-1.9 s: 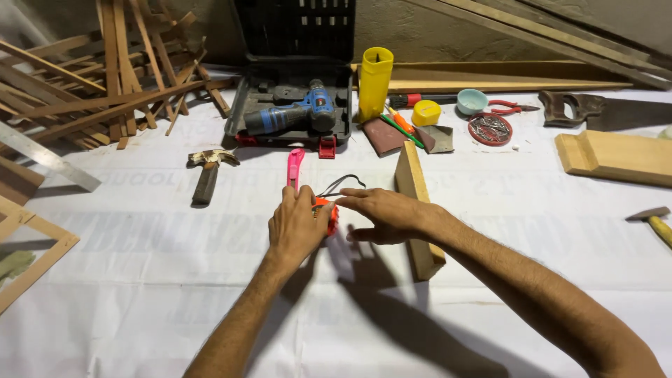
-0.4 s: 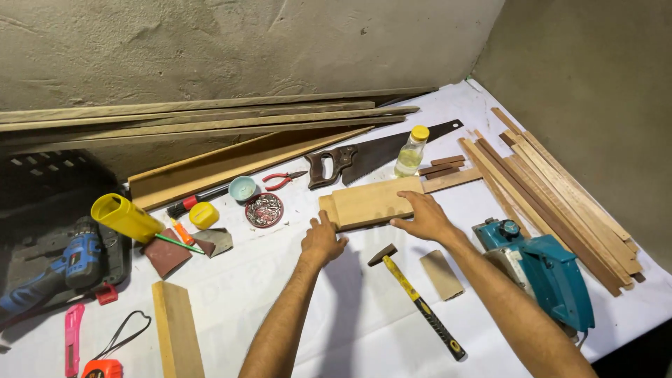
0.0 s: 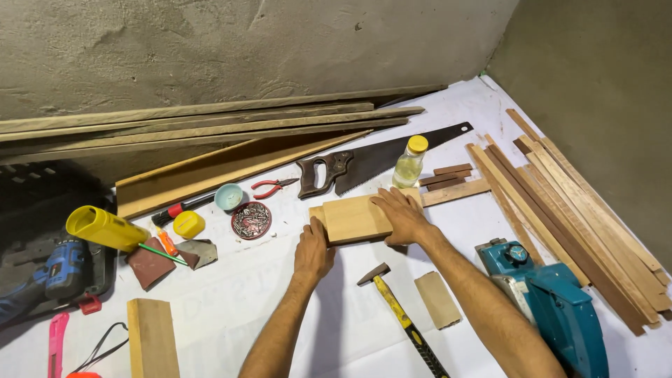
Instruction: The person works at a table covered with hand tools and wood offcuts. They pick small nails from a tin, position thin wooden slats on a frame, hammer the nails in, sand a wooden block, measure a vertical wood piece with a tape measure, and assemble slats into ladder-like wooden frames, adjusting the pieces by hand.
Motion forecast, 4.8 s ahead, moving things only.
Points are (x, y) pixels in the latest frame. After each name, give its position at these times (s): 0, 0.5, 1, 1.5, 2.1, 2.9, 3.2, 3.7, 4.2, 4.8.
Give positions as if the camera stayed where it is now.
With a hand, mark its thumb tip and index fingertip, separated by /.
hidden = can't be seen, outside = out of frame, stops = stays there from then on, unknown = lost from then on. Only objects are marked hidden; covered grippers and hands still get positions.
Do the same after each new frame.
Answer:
rectangular wooden block: (368, 216) (384, 221) (320, 285) (310, 301) (314, 300) (306, 303) (295, 309) (300, 312) (302, 307) (296, 290)
left hand: (333, 254)/(314, 221) (342, 245)/(322, 213) (302, 266)/(294, 248) (313, 301)/(306, 282) (313, 304)/(310, 294) (309, 309)/(302, 290) (295, 320)/(294, 297) (298, 324)/(294, 302) (280, 325)/(280, 305) (406, 286)/(396, 270)
right hand: (391, 243)/(373, 199) (403, 250)/(393, 199) (323, 293)/(322, 262) (308, 311)/(315, 294) (310, 309)/(315, 298) (305, 323)/(318, 295) (304, 324)/(304, 302) (306, 324)/(301, 309) (305, 320)/(316, 306) (433, 293)/(438, 278)

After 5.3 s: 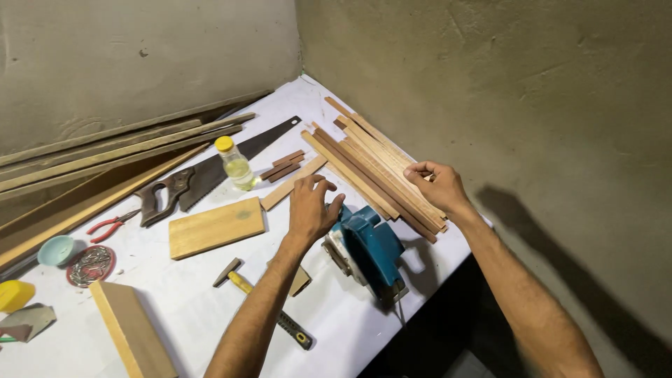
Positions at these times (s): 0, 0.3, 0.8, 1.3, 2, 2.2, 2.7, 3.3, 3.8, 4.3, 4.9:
thin light wooden slat: hidden hidden (388, 162) (391, 166) (313, 140) (253, 158) (51, 284) outside outside (25, 343) outside
left hand: (341, 196)/(332, 188) (381, 188)/(371, 179) (387, 204)/(378, 181) (386, 203)/(376, 178) (319, 164)/(305, 157) (235, 179)/(229, 163) outside outside outside outside/(3, 367) outside/(5, 375)
right hand: (406, 172)/(407, 172) (419, 178)/(420, 176) (404, 206)/(409, 191) (414, 199)/(411, 192) (370, 170)/(362, 166) (328, 183)/(319, 181) (187, 265)/(179, 270) outside/(49, 362) (25, 356)/(12, 338) (52, 334)/(39, 323) (46, 313)/(53, 275)

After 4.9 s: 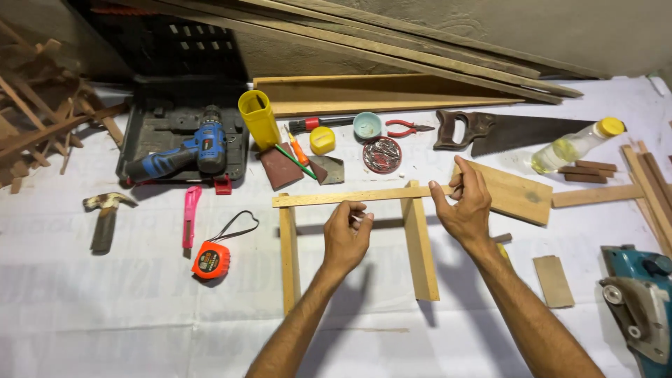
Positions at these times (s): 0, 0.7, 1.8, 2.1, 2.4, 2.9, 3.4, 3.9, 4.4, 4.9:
rectangular wooden block: (420, 243) (418, 233) (460, 244) (454, 244) (461, 245) stops
thin light wooden slat: (365, 195) (366, 186) (371, 188) (369, 190) (372, 189) (384, 191) (377, 195) (376, 193) stops
left hand: (370, 216)/(363, 210) (395, 191)/(402, 179) (400, 194)/(405, 181) (400, 195)/(404, 181) (402, 192)/(403, 173) (329, 190)/(325, 171) (295, 214)/(270, 198) (292, 211)/(277, 197) stops
right hand: (428, 188)/(450, 159) (413, 229)/(431, 209) (457, 237)/(470, 221) (453, 237)/(466, 222) (458, 220)/(484, 201) (396, 205)/(404, 186) (338, 205)/(334, 188) (337, 202)/(326, 190) stops

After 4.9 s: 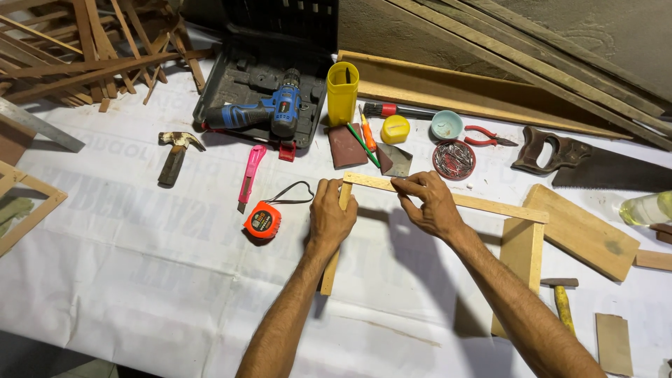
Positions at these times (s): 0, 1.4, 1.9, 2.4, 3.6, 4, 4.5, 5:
rectangular wooden block: (335, 242) (332, 218) stops
yellow and black handled hammer: (565, 315) (565, 315) (565, 315) (565, 315) (565, 315) (565, 315) (565, 315) (547, 341)
small metal nail: hidden hidden hidden hidden (475, 152) (523, 185) (570, 245) (573, 259)
left hand: (352, 197)/(343, 184) (449, 194)/(437, 173) (477, 178)/(469, 170) (440, 159)/(440, 156) (471, 150)/(470, 148) (521, 189)/(515, 176) (563, 249)/(554, 242) (577, 266)/(570, 252)
right hand: (402, 195)/(394, 182) (544, 220)/(560, 195) (567, 207)/(574, 195) (519, 172)/(516, 170) (532, 166)/(528, 166) (536, 193)/(523, 190) (578, 253)/(563, 258) (538, 304)/(554, 297)

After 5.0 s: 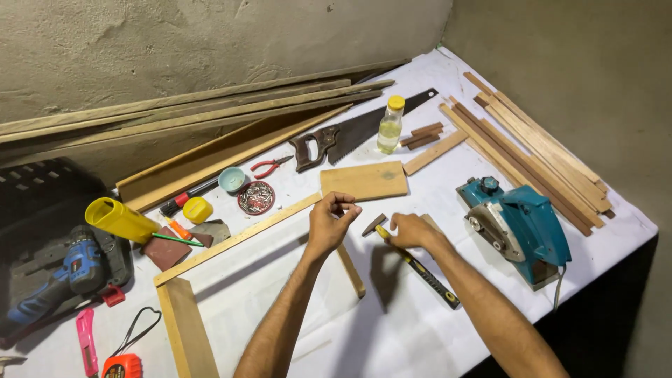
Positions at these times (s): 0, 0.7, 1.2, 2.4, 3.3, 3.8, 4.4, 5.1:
yellow and black handled hammer: (413, 261) (411, 212) (364, 212) (251, 272) (243, 257) stops
small metal nail: (356, 206) (343, 196) (286, 210) (144, 308) (192, 312) (189, 313) (160, 296) (172, 291)
left hand: (360, 208)/(352, 202) (342, 198)/(338, 195) (288, 214)/(283, 211) (142, 310)/(143, 310) (194, 313)/(194, 313) (192, 315)/(193, 314) (156, 299)/(159, 297) (167, 295)/(170, 290)
right hand: (388, 242)/(395, 228) (391, 194)/(380, 195) (341, 195)/(323, 194) (195, 290)/(203, 285) (217, 278)/(212, 265) stops

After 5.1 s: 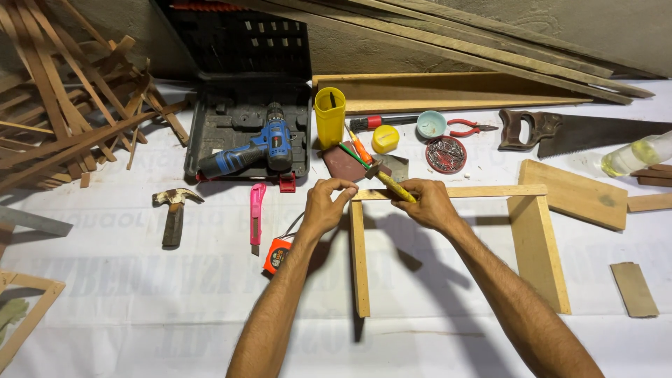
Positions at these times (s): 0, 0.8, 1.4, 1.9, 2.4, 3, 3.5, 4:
yellow and black handled hammer: (407, 197) (407, 196) (406, 197) (407, 196) (401, 211) (396, 213) (413, 211) (409, 200)
right hand: (393, 204)/(394, 191) (392, 202)/(393, 188) (392, 203)/(393, 189) (391, 202)/(391, 187) (389, 214)/(383, 182) (392, 222)/(380, 188) (395, 203)/(399, 180) (396, 198)/(397, 190)

